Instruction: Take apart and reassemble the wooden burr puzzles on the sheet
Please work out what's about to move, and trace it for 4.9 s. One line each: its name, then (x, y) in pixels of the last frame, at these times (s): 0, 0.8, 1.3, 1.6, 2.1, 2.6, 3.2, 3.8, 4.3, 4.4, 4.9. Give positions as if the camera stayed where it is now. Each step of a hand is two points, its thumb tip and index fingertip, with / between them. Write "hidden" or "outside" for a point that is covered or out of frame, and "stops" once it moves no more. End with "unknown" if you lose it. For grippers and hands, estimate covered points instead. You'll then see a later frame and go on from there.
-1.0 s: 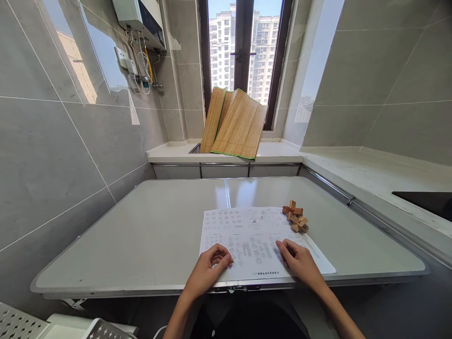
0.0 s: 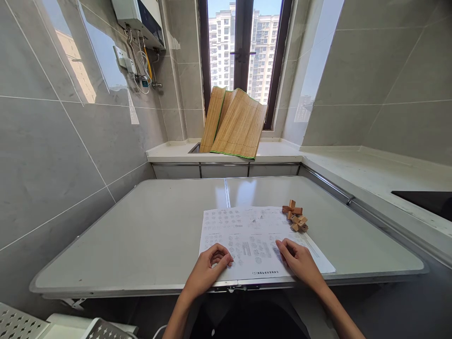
reddish-brown notched wooden slat: (292, 210) (292, 210) (292, 210) (291, 211) (256, 220) (231, 249) (230, 253) (227, 254) (229, 255) (230, 254) (237, 247)
reddish-brown notched wooden slat: (292, 210) (292, 210) (292, 210) (291, 211) (254, 220) (228, 251) (226, 253) (224, 255) (225, 256) (225, 256) (230, 249)
reddish-brown wooden slat with closed slot: (292, 209) (292, 209) (292, 209) (291, 210) (257, 220) (234, 250) (232, 254) (229, 254) (230, 256) (231, 256) (237, 250)
left hand: (233, 254)/(231, 260) (232, 254)/(232, 261) (232, 255)/(231, 260) (232, 254)/(231, 260) (232, 253)/(230, 257) (236, 268)/(229, 236) (236, 274)/(228, 237) (232, 272)/(225, 236) (240, 280)/(227, 238) (240, 281)/(229, 238) (245, 275)/(234, 232)
right hand: (277, 242)/(284, 259) (274, 239)/(283, 255) (302, 202)/(304, 204) (295, 208)/(298, 210) (261, 215)/(262, 217) (241, 244)/(238, 247) (241, 252)/(236, 253) (237, 245)/(237, 253) (237, 248)/(239, 259) (238, 249)/(243, 261) (243, 244)/(246, 256)

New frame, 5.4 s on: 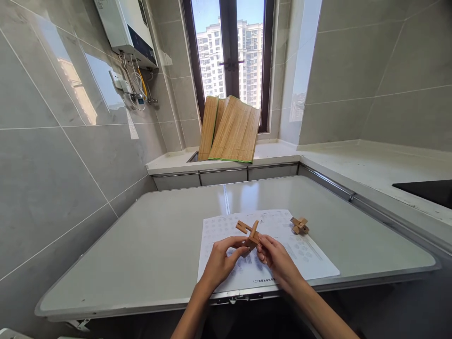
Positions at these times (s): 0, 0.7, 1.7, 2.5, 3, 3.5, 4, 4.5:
reddish-brown notched wooden slat: (250, 243) (211, 220) (205, 223) stops
reddish-brown notched wooden slat: (248, 231) (254, 233) (252, 234) (251, 243) (240, 244) (236, 242) (208, 236) (208, 243)
reddish-brown wooden slat with closed slot: (253, 233) (258, 237) (256, 237) (253, 247) (248, 252) (247, 247) (229, 233) (212, 233)
left hand: (247, 248)/(251, 241) (210, 220)/(211, 220) (228, 220)/(231, 221) (244, 233)/(246, 247) (233, 234)/(237, 247) (226, 233)/(227, 246) (202, 230)/(203, 243) (200, 240)/(198, 253)
right hand: (258, 233)/(257, 241) (264, 237)/(261, 247) (263, 238)/(260, 248) (261, 250)/(253, 239) (251, 251)/(247, 245) (248, 243)/(244, 243) (230, 231)/(226, 231) (213, 230)/(212, 232)

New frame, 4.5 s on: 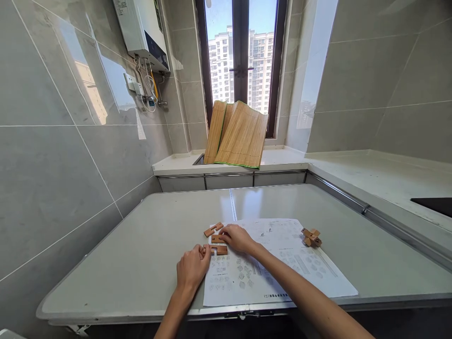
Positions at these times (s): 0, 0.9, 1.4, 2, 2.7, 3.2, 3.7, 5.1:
reddish-brown notched wooden slat: (218, 250) (218, 248) (221, 248) (216, 238) stops
pale notched wooden block: (311, 238) (311, 238) (311, 238) (311, 238) (313, 237) (272, 249) (247, 268) (253, 269)
left hand: (208, 246)/(205, 260) (210, 247)/(205, 257) (224, 248)/(217, 237) (220, 239)/(210, 222) (246, 266)/(249, 266) (257, 266)/(254, 255) (256, 286)/(249, 260) (263, 290)/(253, 259)
right hand: (221, 236)/(219, 238) (261, 248)/(258, 250) (270, 252)/(268, 254) (270, 252)/(268, 255) (315, 239)/(324, 241) (282, 250)/(280, 251) (257, 276)/(250, 283) (260, 273)/(256, 271)

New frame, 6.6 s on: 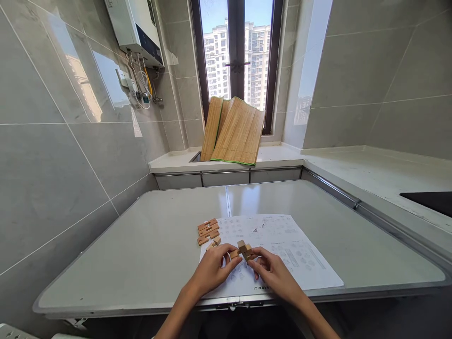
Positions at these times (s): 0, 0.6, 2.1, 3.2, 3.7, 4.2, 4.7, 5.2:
pale notched wooden block: (246, 251) (226, 269) (215, 250) stops
pale notched wooden block: (235, 253) (224, 248) (212, 245) stops
left hand: (242, 258)/(240, 259) (224, 254)/(220, 255) (199, 255)/(199, 257) stops
right hand: (248, 260)/(245, 257) (233, 281)/(231, 278) (247, 254)/(245, 257) (263, 254)/(262, 260) stops

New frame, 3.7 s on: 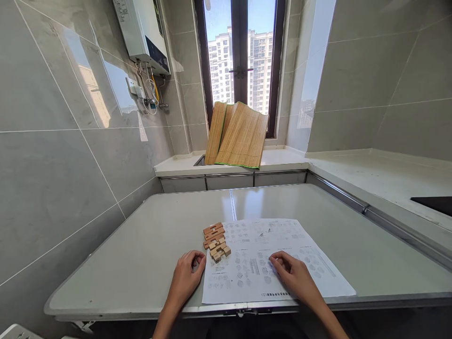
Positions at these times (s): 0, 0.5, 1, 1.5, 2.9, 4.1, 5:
reddish-brown notched wooden slat: (213, 228) (213, 228) (213, 228) (213, 228) (216, 225) (215, 223) (255, 248)
reddish-brown notched wooden slat: (214, 239) (214, 239) (214, 239) (214, 239) (216, 235) (215, 236) (253, 268)
reddish-brown wooden slat with closed slot: (213, 234) (213, 234) (213, 234) (213, 234) (217, 230) (217, 229) (259, 257)
left hand: (207, 257)/(206, 261) (207, 257)/(207, 261) (207, 257)/(207, 261) (207, 257)/(206, 261) (213, 237)/(212, 230) (212, 236)/(208, 233) (251, 272)/(247, 260)

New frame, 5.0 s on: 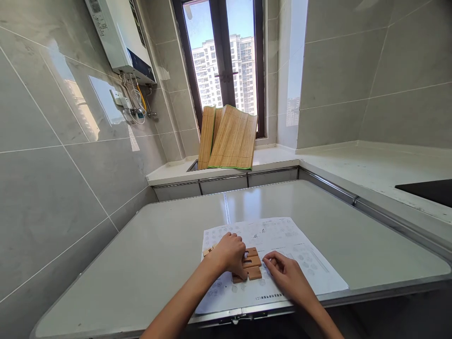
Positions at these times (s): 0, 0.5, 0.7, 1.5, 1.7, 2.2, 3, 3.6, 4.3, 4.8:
reddish-brown notched wooden slat: (247, 274) (252, 279) (250, 279) (253, 283) (253, 283) (254, 280) (254, 280) (255, 281) (257, 282) (261, 264)
reddish-brown wooden slat with closed slot: (251, 262) (249, 267) (249, 267) (249, 267) (249, 267) (249, 267) (249, 267) (249, 267) (250, 264) (242, 254)
left hand: (245, 278)/(240, 266) (247, 266)/(243, 258) (241, 259)/(236, 258) (243, 253)/(239, 259) (240, 253)/(241, 263) (233, 256)/(236, 262) (234, 257)/(235, 261) (240, 252)/(235, 256) (248, 264)/(241, 267) (244, 255)/(243, 262)
right hand: (263, 259)/(264, 267) (263, 260)/(263, 267) (260, 268)/(260, 269) (259, 290)/(262, 280) (259, 289)/(262, 279) (260, 285)/(261, 275) (259, 285)/(259, 277) (259, 287)/(260, 278) (261, 285)/(262, 282) (261, 264)/(264, 272)

